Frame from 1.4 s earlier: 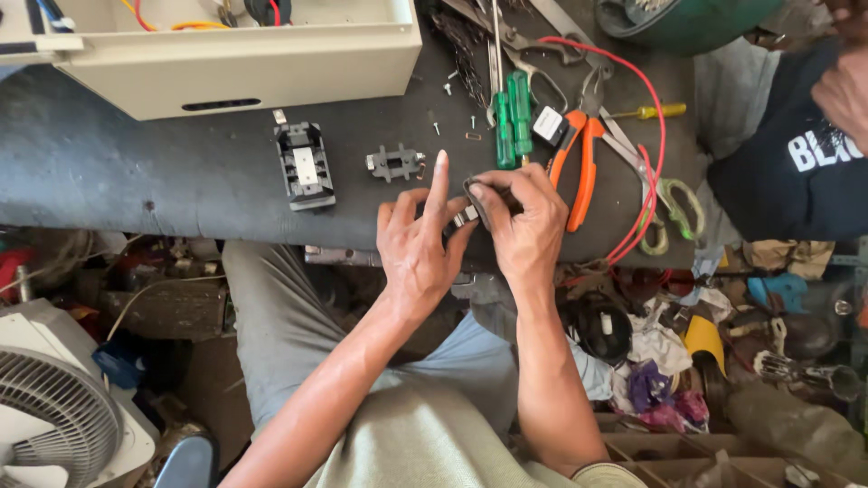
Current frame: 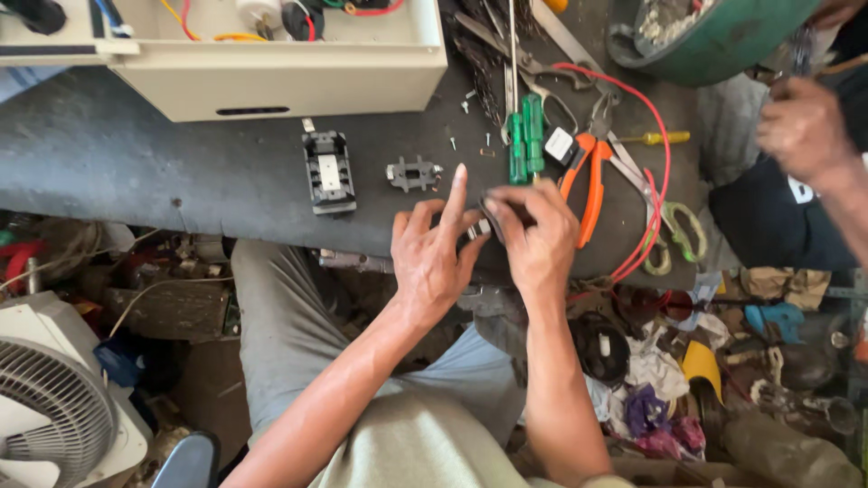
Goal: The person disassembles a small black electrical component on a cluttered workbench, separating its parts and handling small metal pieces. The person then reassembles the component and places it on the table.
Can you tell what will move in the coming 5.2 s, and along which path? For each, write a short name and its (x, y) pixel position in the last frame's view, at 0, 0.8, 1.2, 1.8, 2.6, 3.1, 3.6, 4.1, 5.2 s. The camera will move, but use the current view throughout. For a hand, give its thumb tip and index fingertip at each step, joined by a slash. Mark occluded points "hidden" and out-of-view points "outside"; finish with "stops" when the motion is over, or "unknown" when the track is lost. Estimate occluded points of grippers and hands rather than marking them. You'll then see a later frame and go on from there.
small black component with metal faces: (476, 230) (467, 236) (466, 236) (461, 239) (461, 243) (460, 240) (457, 238) (452, 234) (480, 234)
dark sandpaper strip: (491, 217) (480, 227) (479, 228) (473, 239) (474, 246) (468, 237) (464, 231) (460, 218) (556, 193)
left hand: (479, 243)/(477, 199) (474, 240)/(453, 169) (472, 241)/(455, 170) (465, 249)/(443, 175) (463, 246)/(431, 170) (463, 244)/(426, 169) (461, 246)/(426, 170) (461, 245)/(430, 173) (469, 249)/(435, 180)
right hand: (493, 202)/(497, 195) (481, 214)/(488, 204) (483, 216)/(489, 208) (472, 224)/(480, 216) (474, 225)/(479, 216) (471, 217)/(476, 208) (468, 217)/(474, 209) (466, 217)/(474, 209) (481, 234)/(490, 217)

